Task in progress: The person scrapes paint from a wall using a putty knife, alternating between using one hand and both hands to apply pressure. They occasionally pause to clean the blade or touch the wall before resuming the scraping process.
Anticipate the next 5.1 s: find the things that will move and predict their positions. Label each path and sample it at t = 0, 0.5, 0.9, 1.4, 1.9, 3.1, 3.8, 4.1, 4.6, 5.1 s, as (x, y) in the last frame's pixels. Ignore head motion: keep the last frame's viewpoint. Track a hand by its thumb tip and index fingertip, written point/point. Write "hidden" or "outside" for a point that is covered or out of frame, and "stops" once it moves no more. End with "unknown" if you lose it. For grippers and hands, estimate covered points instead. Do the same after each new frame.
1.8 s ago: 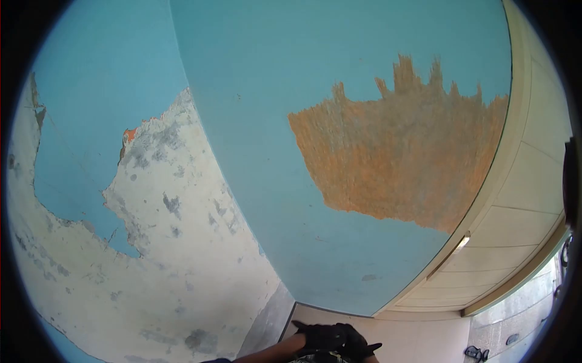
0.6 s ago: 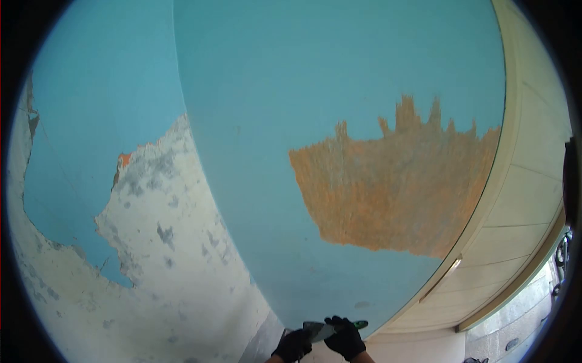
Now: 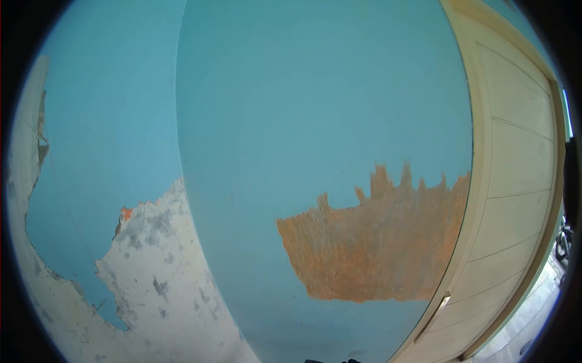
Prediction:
putty knife with green and black handle: outside outside (302, 362) (295, 358) (310, 352) (307, 324) (306, 320) stops

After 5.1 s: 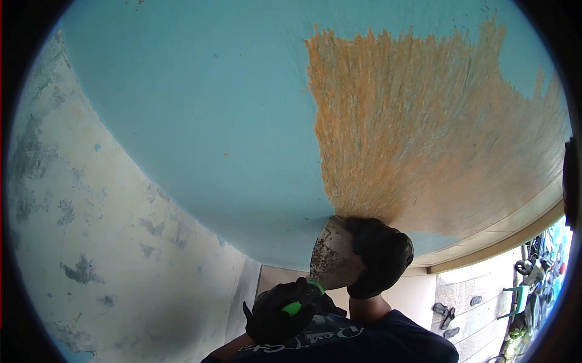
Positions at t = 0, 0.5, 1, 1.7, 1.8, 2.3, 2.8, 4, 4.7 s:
right hand: (397, 245)/(374, 262) (393, 246)/(375, 261) (380, 242)/(371, 254) (385, 246)/(374, 256) (385, 245)/(374, 255) (393, 240)/(375, 254) (397, 236)/(374, 255) (383, 243)/(368, 255) (381, 240)/(370, 251)

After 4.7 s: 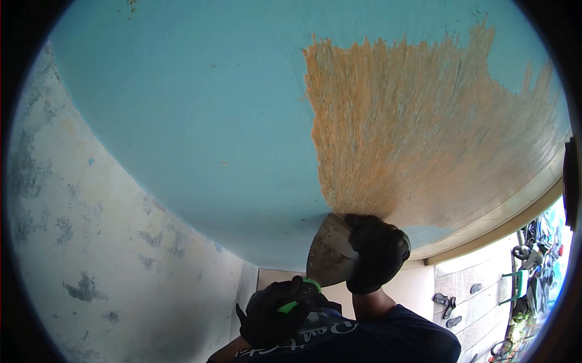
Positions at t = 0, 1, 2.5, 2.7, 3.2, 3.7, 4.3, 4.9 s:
putty knife with green and black handle: (323, 264) (321, 264) (316, 273) (320, 283) (309, 296) (329, 271) (330, 266) (326, 265)
left hand: (307, 306)/(298, 285) (311, 303)/(298, 285) (292, 308)/(287, 289) (296, 321)/(292, 302) (328, 315)/(317, 293) (321, 273)/(308, 255) (324, 261)/(318, 246) (316, 248)/(314, 242)
right hand: (379, 236)/(369, 248) (396, 235)/(371, 251) (387, 262)/(365, 259) (318, 303)/(330, 256) (329, 303)/(335, 275) (351, 307)/(364, 287) (353, 299)/(366, 281) (343, 299)/(356, 283)

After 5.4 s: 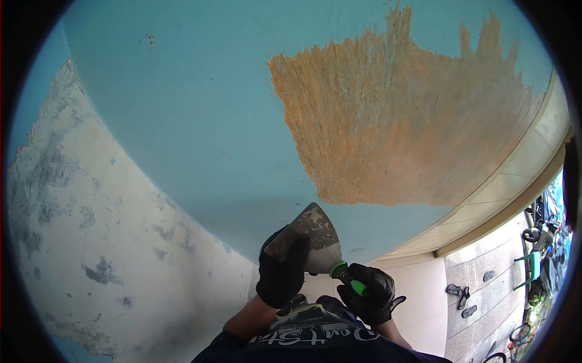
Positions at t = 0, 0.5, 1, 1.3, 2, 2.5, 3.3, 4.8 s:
putty knife with green and black handle: (319, 253) (323, 245) (319, 250) (322, 245) (319, 228) (321, 245) (320, 229) (320, 242)
left hand: (306, 238)/(304, 233) (312, 230)/(311, 226) (304, 234)/(300, 224) (314, 234)/(310, 229) (302, 214)/(298, 208) (314, 231)/(310, 234) (314, 216)/(306, 203) (308, 226)/(306, 225)
right hand: (339, 290)/(350, 270) (345, 283)/(356, 262) (340, 285)/(351, 263) (339, 284)/(353, 261) (340, 274)/(355, 248) (338, 284)/(352, 261) (337, 274)/(357, 246) (342, 283)/(355, 255)

